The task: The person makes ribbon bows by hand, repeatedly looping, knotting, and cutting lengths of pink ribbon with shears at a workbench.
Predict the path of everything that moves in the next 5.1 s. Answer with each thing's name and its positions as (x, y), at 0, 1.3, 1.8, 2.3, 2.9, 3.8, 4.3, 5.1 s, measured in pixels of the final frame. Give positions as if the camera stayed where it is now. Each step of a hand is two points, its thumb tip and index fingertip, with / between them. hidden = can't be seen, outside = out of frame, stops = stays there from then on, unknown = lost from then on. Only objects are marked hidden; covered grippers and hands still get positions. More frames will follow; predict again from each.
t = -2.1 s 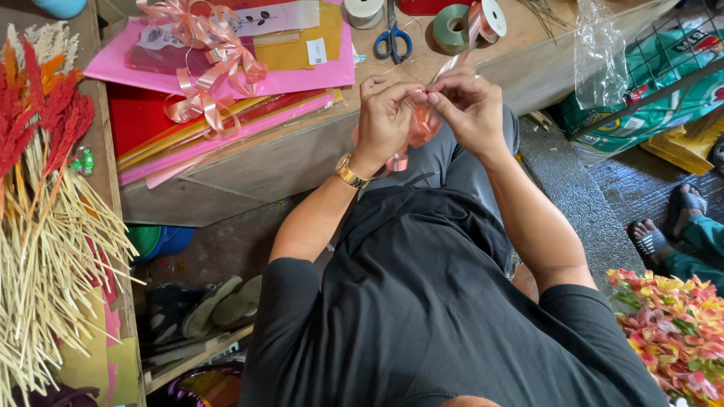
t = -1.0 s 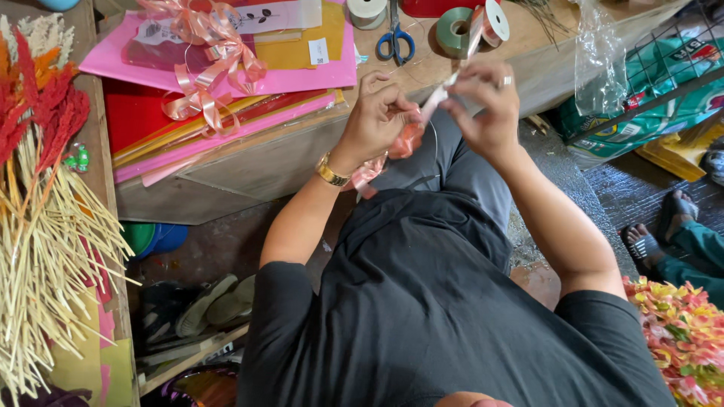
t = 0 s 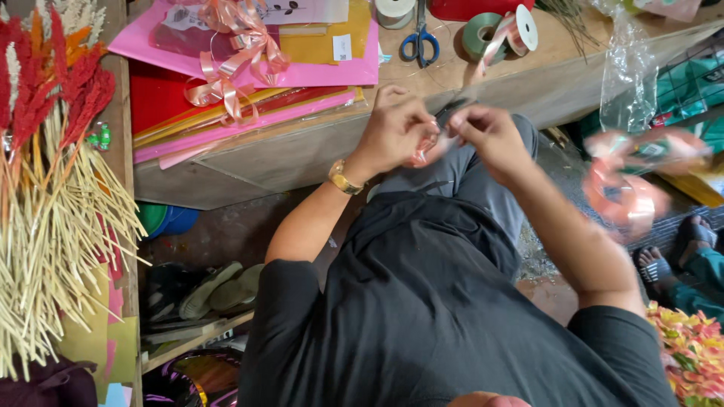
pink ribbon bow: (425, 147) (412, 147) (415, 149) (425, 112) (416, 162) (373, 122) (328, 54) (319, 57)
pink ribbon strand on a white spool: (481, 66) (476, 92) (479, 64) (470, 49) (465, 53) (462, 85) (448, 69) (435, 54)
left hand: (442, 132)/(427, 134) (430, 118)/(423, 117) (424, 117)/(422, 117) (437, 157)/(434, 150) (433, 165)/(426, 159) (377, 103)/(378, 100) (302, 56)/(294, 49) (289, 47)/(283, 43)
right hand: (452, 128)/(448, 134) (454, 181)/(450, 181) (429, 125)/(430, 123) (439, 154)/(436, 155) (430, 162)/(434, 159) (575, 86)/(570, 97) (435, 82)/(425, 76) (431, 32)/(451, 42)

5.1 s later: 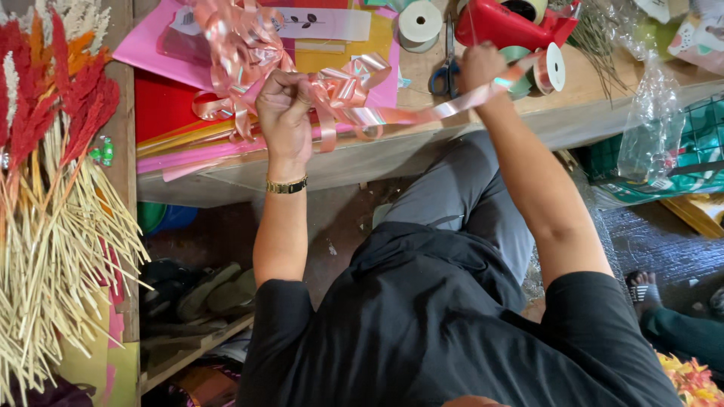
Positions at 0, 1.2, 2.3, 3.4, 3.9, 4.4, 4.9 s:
blue-handled scissors: (448, 63) (449, 40) (448, 62) (435, 212) (416, 198) (407, 199) (461, 172)
pink ribbon bow: (339, 93) (320, 102) (336, 108) (342, 63) (342, 73) (341, 74) (384, 115)
pink ribbon strand on a white spool: (464, 102) (455, 118) (465, 112) (475, 107) (472, 110) (474, 111) (504, 116)
left hand: (308, 81)/(301, 77) (289, 90)/(284, 90) (312, 97)/(305, 94) (317, 70)/(307, 68) (317, 88)/(309, 86) (313, 87)/(302, 85) (364, 122)/(355, 123)
right hand: (454, 54)/(474, 66) (440, 79)/(446, 69) (460, 57)/(465, 58) (433, 227)/(416, 224) (423, 233)/(392, 207) (404, 235)/(389, 205) (415, 179)/(429, 153)

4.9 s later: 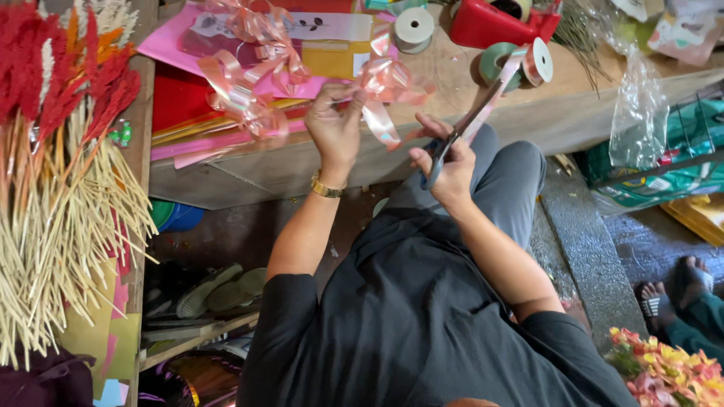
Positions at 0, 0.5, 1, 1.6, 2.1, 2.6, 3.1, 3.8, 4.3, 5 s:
blue-handled scissors: (455, 136) (501, 138) (501, 138) (507, 134) (446, 181) (470, 162) (447, 169) (525, 149) (516, 162) (500, 163)
pink ribbon bow: (382, 81) (435, 192) (441, 156) (438, 185) (423, 175) (425, 172) (411, 145) outside (373, 19) (373, 19)
pink ribbon bow: (241, 94) (241, 94) (241, 94) (241, 94) (241, 94) (241, 94) (241, 94) (241, 94) (246, 64) (268, 89)
pink ribbon bow: hidden (262, 32) (262, 32) (262, 32) (262, 32) (262, 32) (262, 32) (262, 32) (262, 32) (245, 23)
pink ribbon strand on a white spool: (496, 93) (487, 95) (488, 94) (484, 98) (486, 97) (487, 92) (474, 91) stops
left hand: (364, 87)/(355, 90) (407, 125)/(397, 144) (448, 155)/(446, 154) (448, 159)/(449, 149) (432, 135)/(431, 138) (424, 134)/(424, 136) (420, 154)/(413, 142) outside/(376, 4) (248, 36)/(221, 28) outside/(235, 1)
right hand: (412, 147)/(425, 122) (455, 152)/(465, 141) (452, 150)/(463, 140) (455, 145)/(469, 133) (427, 210)/(427, 197) (452, 195)/(440, 174) (425, 183)/(427, 172) (514, 138)/(520, 121) (496, 155)/(499, 147) (472, 165)/(476, 157)

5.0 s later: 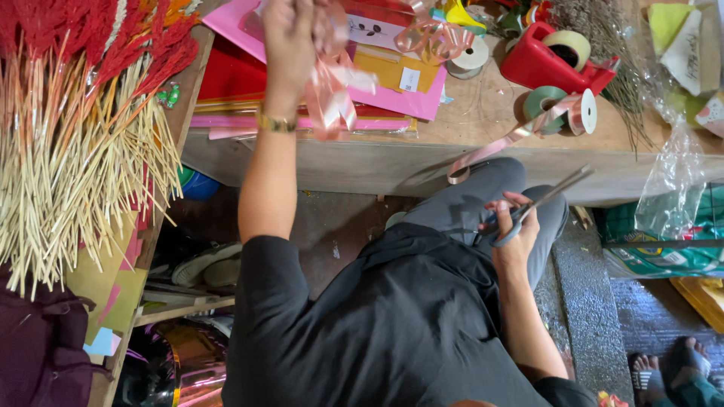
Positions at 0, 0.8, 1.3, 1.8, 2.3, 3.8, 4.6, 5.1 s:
blue-handled scissors: (532, 207) (538, 131) (547, 146) (555, 162) (544, 158) (547, 158) (436, 185) (527, 155)
pink ribbon bow: (330, 90) (398, 187) (399, 183) (389, 183) (435, 198) (454, 203) (441, 157) (426, 152)
pink ribbon bow: (326, 25) (512, 92) (513, 103) (521, 110) (493, 116) (416, 82) (408, 71) (542, 111)
left hand: outside/(318, 1) (400, 104)/(406, 122) (396, 103)/(402, 119) (400, 102)/(407, 112) (451, 173)/(460, 118) (403, 89)/(401, 72) (411, 82)/(400, 82) (422, 155)/(415, 149)
right hand: (503, 202)/(508, 196) (502, 140)/(504, 111) (496, 153)/(513, 138) (489, 166)/(512, 131) (489, 166)/(509, 134) (493, 166)/(507, 151) (413, 193)/(411, 175) (494, 148)/(503, 145)

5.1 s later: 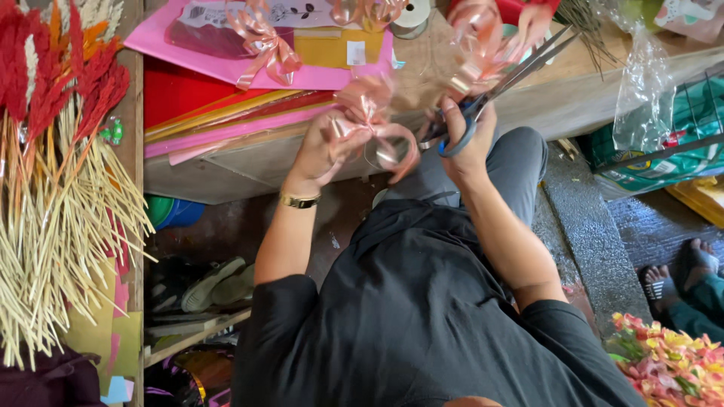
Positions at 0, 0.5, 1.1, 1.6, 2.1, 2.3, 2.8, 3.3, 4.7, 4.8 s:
blue-handled scissors: (484, 98) (467, 125) (485, 106) (495, 81) (503, 86) (504, 85) (447, 167) (507, 125) (412, 130) (409, 126)
pink ribbon bow: (368, 122) (389, 210) (395, 234) (438, 172) (402, 106) (402, 101) (377, 132) (363, 164) (320, 35) (320, 35)
pink ribbon bow: (486, 47) (466, 61) (463, 65) (536, 23) (508, 42) (510, 40) (453, 95) (551, 70) outside outside
pink ribbon bow: (265, 45) (265, 45) (265, 45) (265, 45) (265, 45) (265, 45) (265, 45) (265, 45) (243, 26) (242, 17)
left hand: (370, 126)/(362, 121) (403, 141)/(372, 57) (380, 103)/(381, 64) (444, 177)/(459, 136) (403, 119)/(403, 101) (403, 110)/(413, 103) (403, 146)/(403, 139) (368, 185)/(364, 177) (278, 24)/(281, 4) (286, 23)/outside
right hand: (449, 99)/(458, 94) (426, 137)/(435, 142) (435, 129)/(448, 123) (490, 54)/(506, 58) (467, 85)/(478, 81) (471, 88)/(480, 88) (423, 151)/(441, 141) (472, 108)/(486, 100) (428, 152)/(416, 121) (421, 151)/(412, 114)

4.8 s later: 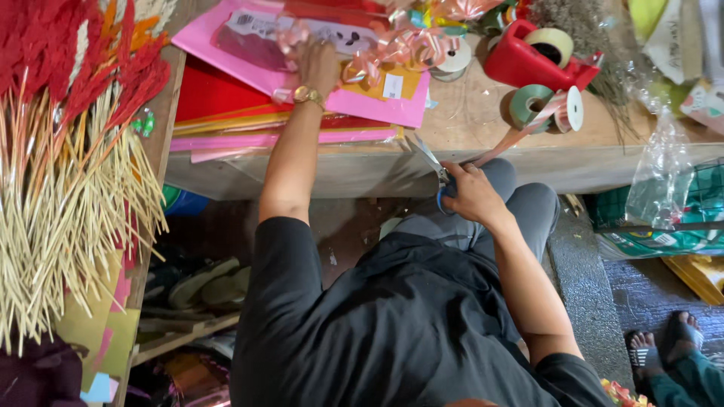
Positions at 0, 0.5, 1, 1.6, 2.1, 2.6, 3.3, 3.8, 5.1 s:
blue-handled scissors: (439, 173) (431, 129) (434, 126) (434, 126) (434, 126) (434, 126) (427, 123) (463, 128) (573, 187)
pink ribbon bow: (296, 43) (267, 76) (290, 73) (291, 94) stops
pink ribbon strand on a white spool: (515, 136) (515, 136) (515, 136) (517, 143) (517, 167) (519, 168) (531, 172) (494, 223) (622, 171)
left hand: (335, 54)/(335, 28) (254, 48)/(249, 43) (334, 90)/(339, 90) (408, 176)/(410, 172) (452, 180)/(455, 170) (440, 188)/(437, 174) (460, 226)/(446, 228) (452, 207)/(460, 214) (537, 195)/(535, 178)
right hand: (446, 198)/(442, 162) (432, 150)/(434, 127) (487, 179)/(485, 172) (479, 161)/(499, 158) (470, 178)/(464, 175) (477, 183)/(474, 183) (428, 138)/(437, 115) (466, 120)/(460, 129) (534, 188)/(558, 172)

